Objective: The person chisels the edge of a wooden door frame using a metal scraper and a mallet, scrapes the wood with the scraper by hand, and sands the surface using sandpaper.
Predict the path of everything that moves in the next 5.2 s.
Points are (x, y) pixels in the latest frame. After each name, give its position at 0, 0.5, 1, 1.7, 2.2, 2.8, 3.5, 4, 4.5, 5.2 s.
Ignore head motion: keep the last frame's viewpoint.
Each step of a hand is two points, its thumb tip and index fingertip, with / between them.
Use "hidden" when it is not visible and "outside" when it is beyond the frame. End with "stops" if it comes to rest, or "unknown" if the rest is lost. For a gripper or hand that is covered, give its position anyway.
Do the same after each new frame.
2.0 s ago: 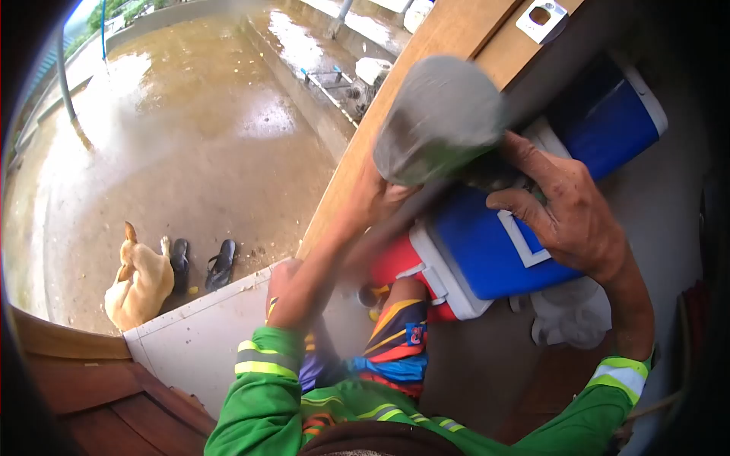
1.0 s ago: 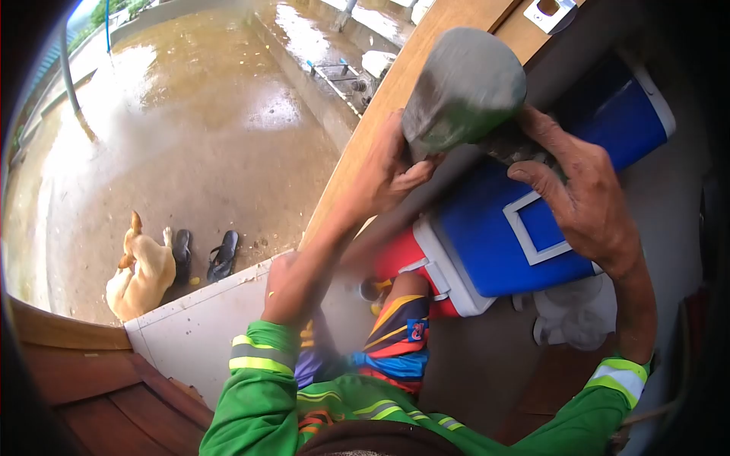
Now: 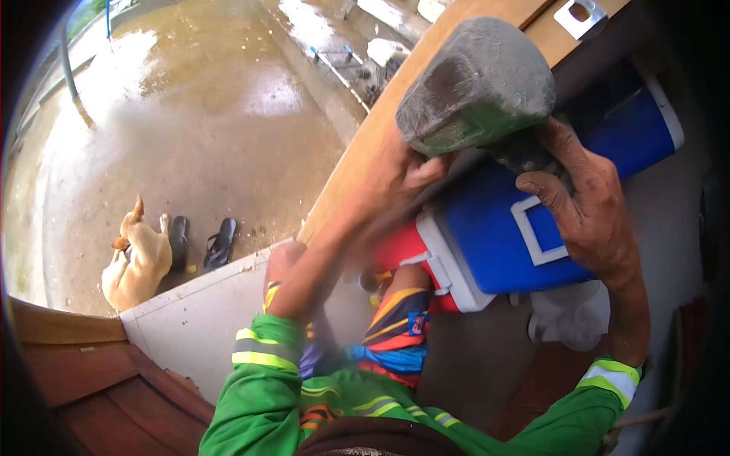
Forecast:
green-handled mallet: (481, 93) (536, 51) (541, 49) (521, 81) (461, 145) (530, 95) (572, 127) (450, 338) (436, 346) (427, 342)
flat metal scraper: (420, 137) (416, 141) (427, 136) (420, 145) (423, 145) (425, 145) (397, 155) (364, 239) (444, 257) (397, 236)
left hand: (443, 159)/(439, 140) (435, 154)/(425, 122) (453, 153)/(434, 125) (450, 163)/(433, 134) (445, 166)/(431, 121) (440, 163)/(442, 126) (433, 171)/(408, 149) (373, 243)/(366, 231) (427, 273)/(454, 254) (368, 228)/(383, 151)
right hand: (542, 174)/(543, 100) (554, 177)/(559, 93) (586, 170)/(587, 89) (556, 184)/(553, 141) (527, 217)/(520, 151) (542, 205)/(549, 127) (572, 219)/(587, 165) (451, 358)/(450, 352) (429, 351)/(428, 350) (391, 241)/(377, 229)

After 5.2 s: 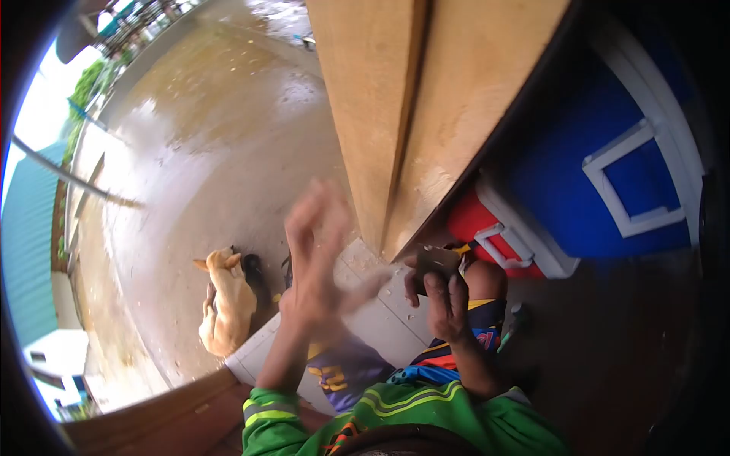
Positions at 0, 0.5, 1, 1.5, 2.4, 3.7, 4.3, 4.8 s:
flat metal scraper: (437, 264) (448, 267) (416, 236) (411, 228) (415, 228) (428, 215) (424, 225) (426, 224)
left hand: (391, 281)/(356, 201) (443, 195)/(322, 78) (416, 163)/(328, 77) (409, 177)/(325, 90) (393, 226)/(391, 245) (407, 228)/(405, 238) (407, 225)/(406, 243) (404, 231)/(407, 249)
right hand: (430, 275)/(410, 262) (437, 280)/(430, 262) (420, 250)/(404, 240) (404, 238)/(395, 227) (387, 234)/(400, 230) (410, 236)/(412, 220) (409, 240)/(407, 232) (414, 243)/(411, 237)

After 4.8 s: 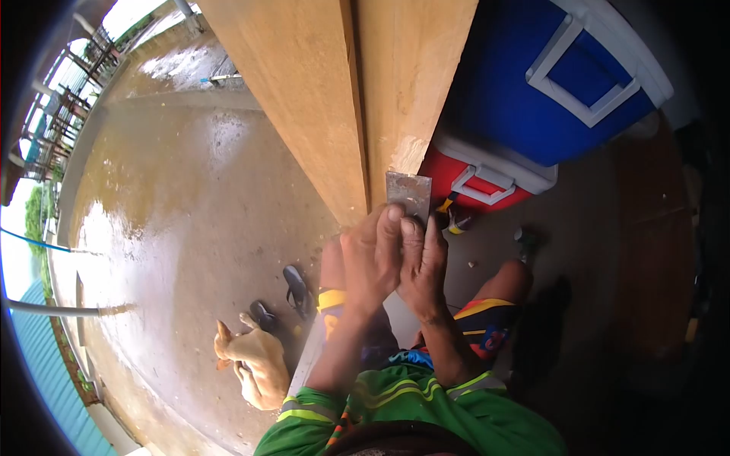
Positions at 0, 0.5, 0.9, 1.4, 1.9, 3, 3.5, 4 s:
flat metal scraper: (408, 197) (404, 199) (401, 193) (401, 194) (401, 192) (407, 182) (411, 186) (412, 198)
left hand: (391, 213)/(400, 228) (387, 212)/(393, 240) (382, 206)/(388, 233) (381, 206)/(394, 224) (380, 196)/(395, 218) (386, 192)/(397, 205) (394, 201)/(401, 217) (397, 204)/(407, 214)
right hand: (406, 220)/(400, 216) (400, 226)/(396, 220) (396, 218)/(395, 208) (396, 213)/(396, 201) (392, 220)/(393, 208) (392, 207)/(404, 184) (404, 219)/(400, 200) (408, 220)/(402, 209)

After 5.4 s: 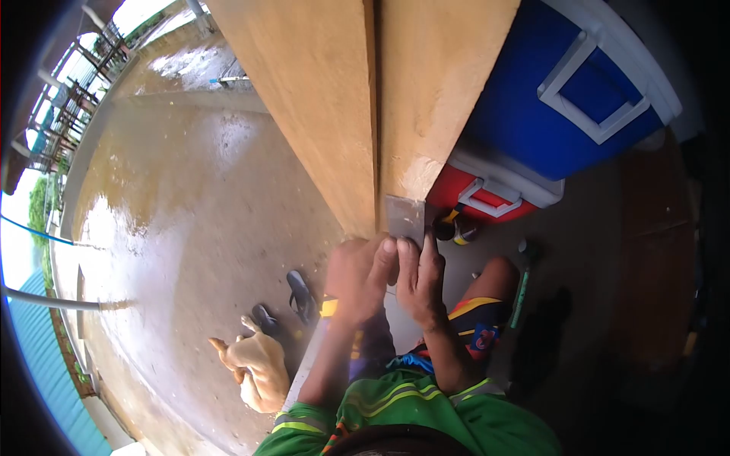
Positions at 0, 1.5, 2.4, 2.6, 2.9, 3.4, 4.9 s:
flat metal scraper: (404, 220) (415, 187) (413, 205) (406, 196) (412, 202) (405, 195) (455, 238)
left hand: (389, 238)/(396, 254) (391, 226)/(397, 240) (399, 228)/(400, 248) (400, 231)/(397, 250) (404, 229)/(398, 241) (391, 224)/(386, 251) (389, 256)/(385, 261)
right hand: (403, 241)/(406, 221) (409, 234)/(412, 213) (405, 236)/(415, 205) (406, 238)/(417, 209) (412, 227)/(415, 201) (404, 235)/(407, 210) (450, 259)/(442, 251)

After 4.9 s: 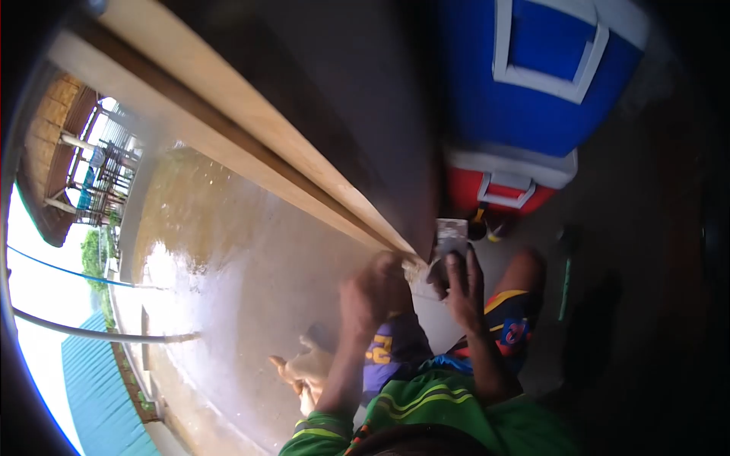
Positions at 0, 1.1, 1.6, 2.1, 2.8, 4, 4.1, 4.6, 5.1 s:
flat metal scraper: (452, 237) (454, 277) (445, 279) (449, 271) (414, 249) (411, 244) (416, 249) (397, 262) (487, 245)
left hand: (383, 262)/(385, 268) (435, 306)/(428, 285) (400, 277)/(406, 236) (422, 301)/(426, 287) (323, 173)/(223, 138) (318, 175)/(229, 139) (313, 176)/(228, 145) (317, 176)/(220, 149) (329, 196)/(243, 161)
right hand: (447, 258)/(443, 252) (450, 286)/(444, 283) (441, 289)/(438, 286) (449, 279)/(446, 266) (410, 261)/(417, 235) (407, 253)/(408, 233) (404, 258)/(409, 233) (396, 274)/(398, 248) (477, 246)/(478, 250)

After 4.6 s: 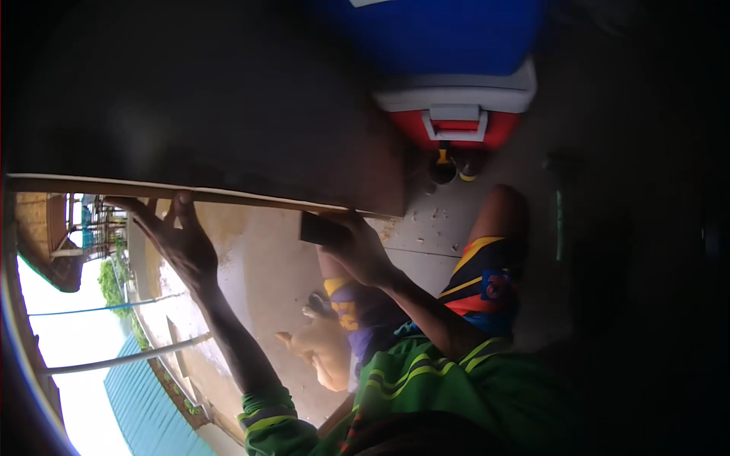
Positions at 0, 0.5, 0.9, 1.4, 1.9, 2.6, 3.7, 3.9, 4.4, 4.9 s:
flat metal scraper: (323, 230) (458, 187) (455, 179) (495, 204) (557, 244) (559, 232) (565, 173) (565, 166) (316, 219) (269, 203)
small paint cup with yellow-handled brush: (443, 170) (443, 170) (440, 168) (468, 205) (501, 226) (502, 228) (521, 159) stops
left hand: (180, 185)/(112, 194) (182, 203)/(126, 197) (195, 223)/(161, 214) (203, 210)/(168, 209) (449, 261)/(435, 192) (496, 246)/(489, 181) (223, 203)/(179, 192) (229, 205)/(175, 198) (216, 222)/(148, 207) (219, 223)/(155, 200)
right hand: (323, 242)/(322, 215) (445, 190)/(448, 194) (447, 180)/(453, 183) (477, 210)/(486, 207) (518, 243)/(536, 233) (522, 235)/(534, 224) (546, 182)/(551, 177) (552, 182)/(551, 169) (316, 241)/(317, 200) (282, 228)/(271, 194)

